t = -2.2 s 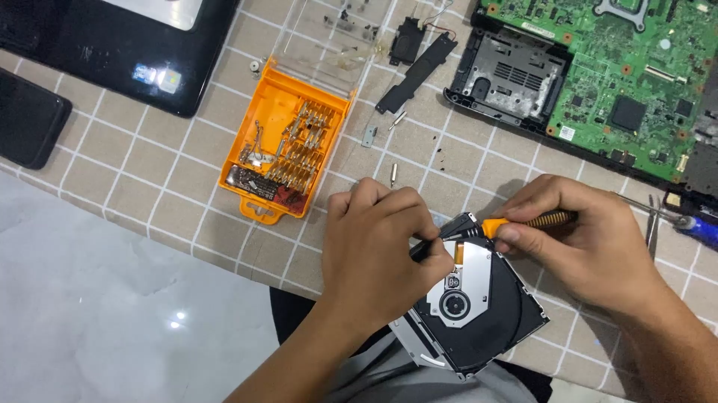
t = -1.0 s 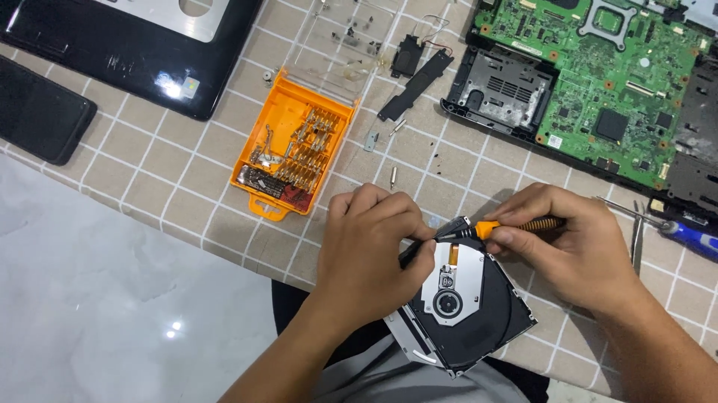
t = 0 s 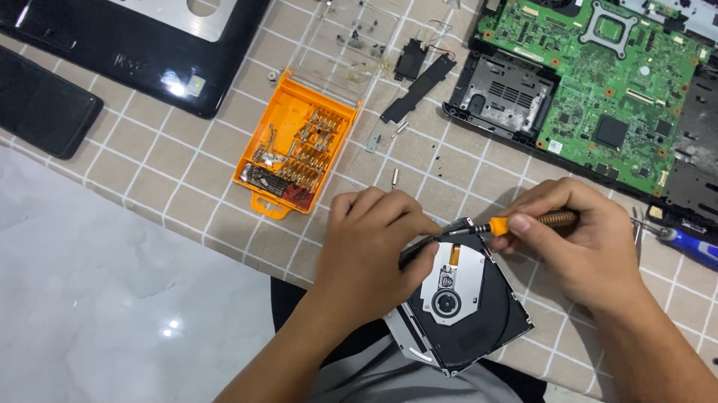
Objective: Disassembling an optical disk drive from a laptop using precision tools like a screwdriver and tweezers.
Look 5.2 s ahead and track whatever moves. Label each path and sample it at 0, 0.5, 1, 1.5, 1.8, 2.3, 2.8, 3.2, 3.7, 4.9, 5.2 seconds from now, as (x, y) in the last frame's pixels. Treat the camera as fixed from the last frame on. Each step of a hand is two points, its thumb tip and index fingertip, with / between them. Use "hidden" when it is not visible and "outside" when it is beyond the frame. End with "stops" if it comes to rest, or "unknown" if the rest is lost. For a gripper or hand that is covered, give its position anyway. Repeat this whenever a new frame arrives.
black and silver optical disk drive: (460, 298) (462, 295) (454, 297) (460, 295) (457, 293) (462, 289) (463, 289) (461, 285) (465, 284) stops
orange and black screwdriver: (524, 223) (549, 213) (565, 198) (559, 237) (518, 253) (575, 218) (536, 207) stops
metal tweezers: (638, 235) (638, 235) (638, 235) (638, 235) (638, 235) (638, 235) (638, 235) (638, 235) (638, 235) (678, 268) (672, 267)
silver screwdriver bit: (459, 232) (482, 213) (497, 186) (472, 235) (449, 238) (494, 200) (494, 174) stops
left hand: (432, 242)/(434, 234) (435, 233)/(434, 237) (409, 155)/(422, 136) (408, 252)/(410, 249) (412, 247)/(410, 246) (412, 247)/(415, 241) (412, 247)/(417, 240) (412, 242)/(408, 241) (410, 245)/(409, 245) stops
right hand: (512, 223)/(525, 222) (543, 202)/(556, 206) (561, 195)/(578, 192) (544, 238)/(607, 221) (504, 258)/(553, 248) (561, 207)/(616, 212) (525, 211)/(524, 201) (594, 235)/(606, 232) (620, 266)/(645, 259) (633, 265)/(640, 257) (652, 266)/(654, 267)

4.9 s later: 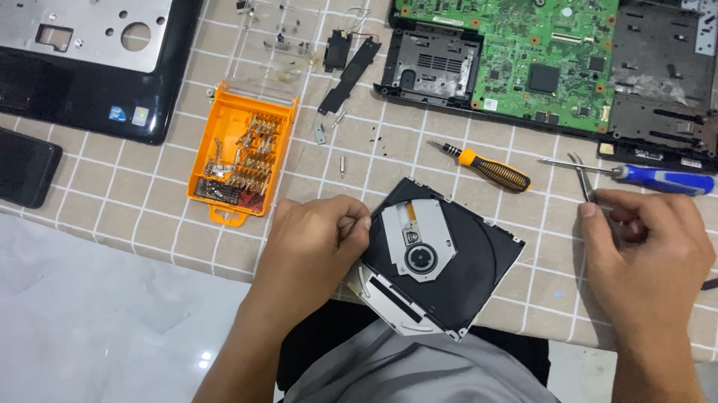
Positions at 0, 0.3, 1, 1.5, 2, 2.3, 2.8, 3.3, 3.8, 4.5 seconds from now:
black and silver optical disk drive: (435, 257) (432, 255) (434, 262) (425, 268) (420, 265) (420, 265) (431, 271) (548, 241) (491, 268) (498, 261)
metal tweezers: (590, 195) (590, 194) (614, 203) (451, 187) (548, 179) (573, 202) (554, 212) (554, 212) (554, 212) (587, 211)
left hand: (364, 223)/(366, 231) (367, 228)/(366, 231) (368, 240)/(363, 245) (362, 251)/(353, 250) (303, 200)/(299, 170) (349, 225)/(345, 191) (369, 238)/(368, 197) (307, 211)/(297, 162) (373, 217)/(376, 198) (412, 206)/(404, 208)
right hand: (595, 207)/(600, 198) (613, 204)/(615, 205) (613, 206)/(620, 199) (468, 186)/(467, 182) (556, 185)/(563, 175) (583, 207)/(588, 202) (484, 269)/(508, 212) (547, 335)/(542, 206) (485, 342)/(481, 243) (598, 226)/(607, 209)

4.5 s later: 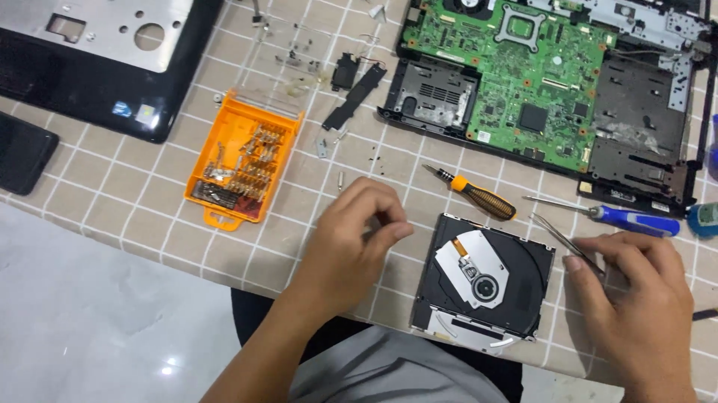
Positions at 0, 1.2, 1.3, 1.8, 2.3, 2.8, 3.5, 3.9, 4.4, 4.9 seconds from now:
metal tweezers: (568, 244) (515, 272) (509, 274) (504, 275) (495, 273) (488, 271) (473, 261) (471, 258) (468, 253) (477, 258)
left hand: (407, 226)/(399, 227) (449, 253)/(457, 226) (452, 255)/(458, 227) (452, 259)/(460, 230) (449, 254)/(458, 228) (445, 254)/(456, 230) (405, 240)/(418, 210) (406, 242)/(421, 214) (407, 252)/(424, 247) (414, 245)/(422, 238)
right hand: (576, 259)/(585, 243) (521, 275)/(522, 273) (513, 277)/(514, 275) (505, 278)/(502, 274) (502, 278)/(500, 274) (499, 278)/(498, 272) (479, 268)/(478, 262) (476, 268)/(476, 261) (471, 263)/(473, 259) (489, 267)/(485, 266)

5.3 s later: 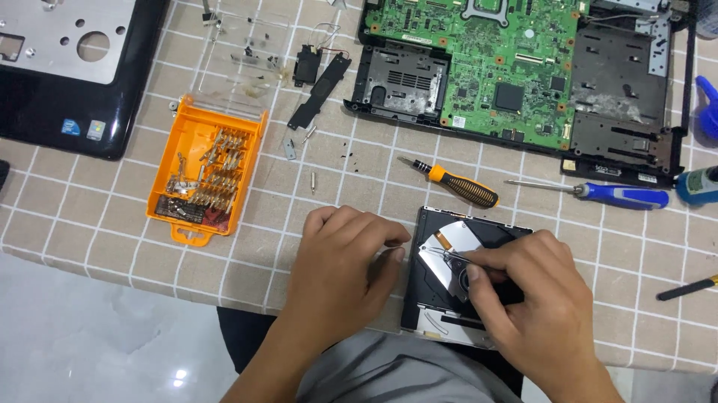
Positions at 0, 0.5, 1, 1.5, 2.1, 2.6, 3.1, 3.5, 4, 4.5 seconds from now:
orange and black screwdriver: (455, 184) (455, 184) (459, 184) (454, 182) (423, 226) (491, 188) (477, 189) (450, 204) (460, 207) (459, 216)
metal tweezers: (460, 259) (572, 234) (591, 254) stops
silver screwdriver bit: (405, 160) (405, 160) (406, 161) (398, 159) (361, 231) (340, 223) (322, 217) hidden hidden hidden
silver screwdriver bit: (313, 182) (313, 182) (313, 182) (313, 182) (313, 182) (313, 182) (313, 182) (346, 191) (400, 205) (399, 217)
left hand: (398, 253)/(406, 244) (405, 250)/(407, 249) (401, 250)/(404, 249) (400, 242)/(386, 200) (364, 233)/(369, 227) (292, 235)/(297, 234) (315, 200)/(300, 181) (353, 191)/(362, 187) (382, 214)/(394, 208) (397, 227)/(399, 201)
right hand: (474, 265)/(471, 259) (574, 235)/(578, 227) (453, 203)/(460, 169) (475, 201)/(474, 176) (436, 239)/(433, 210) (512, 201)/(522, 176) (500, 200)/(499, 176) (470, 217)/(475, 193) (478, 220)/(483, 196) (481, 230)/(481, 201)

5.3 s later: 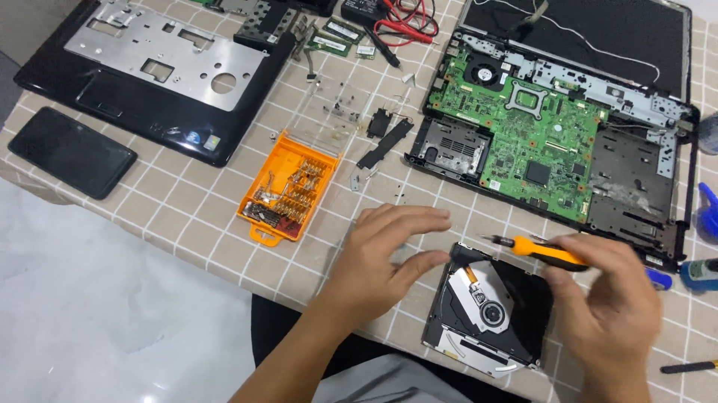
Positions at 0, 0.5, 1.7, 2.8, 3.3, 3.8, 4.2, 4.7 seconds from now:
orange and black screwdriver: (541, 252) (578, 272) (503, 324) (502, 317) (502, 315) (503, 313) (504, 306) (494, 270)
silver screwdriver bit: (486, 237) (523, 249) (458, 281) (457, 278) (457, 276) (458, 275) (458, 272) (458, 269)
left hand: (445, 259)/(448, 226) (454, 275)/(447, 268) (454, 287)/(446, 270) stops
right hand: (551, 265)/(566, 244) (587, 284)/(604, 265) (497, 330)/(518, 321) (495, 321)/(514, 313) (497, 317)/(512, 311) (500, 314)/(514, 306) (504, 305)/(507, 300) (484, 279)/(492, 267)

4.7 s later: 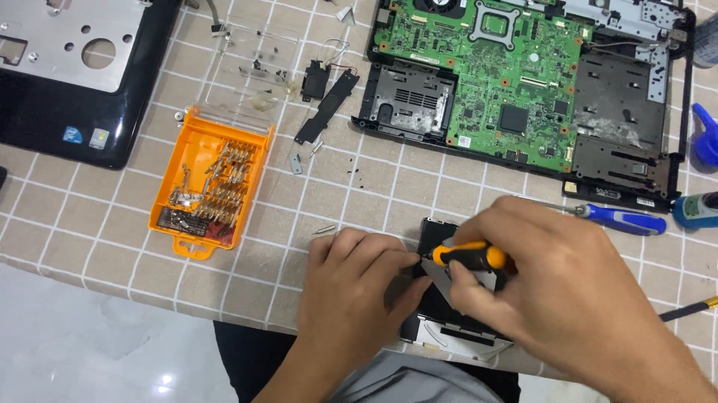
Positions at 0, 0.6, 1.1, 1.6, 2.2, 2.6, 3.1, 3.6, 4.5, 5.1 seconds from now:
orange and black screwdriver: (469, 256) (496, 236) (488, 237) (493, 242) (503, 258) (499, 263) (510, 265) (501, 260) (499, 267) (497, 272)
left hand: (429, 279)/(412, 261) (427, 277)/(414, 258) (428, 277)/(414, 261) (428, 276)/(415, 260) (425, 276)/(419, 268) (422, 270)/(416, 270) (426, 277)/(416, 263) (413, 268)/(413, 255) (420, 267)/(416, 263) (419, 268)/(416, 266)
right hand: (458, 269)/(466, 253) (498, 243)/(487, 233) (488, 242)/(481, 233) (496, 248)/(487, 238) (507, 257)/(502, 248) (498, 268)/(495, 252) (506, 269)/(506, 254) (501, 267)/(497, 249) (496, 270)/(494, 256) (491, 276)/(490, 261)

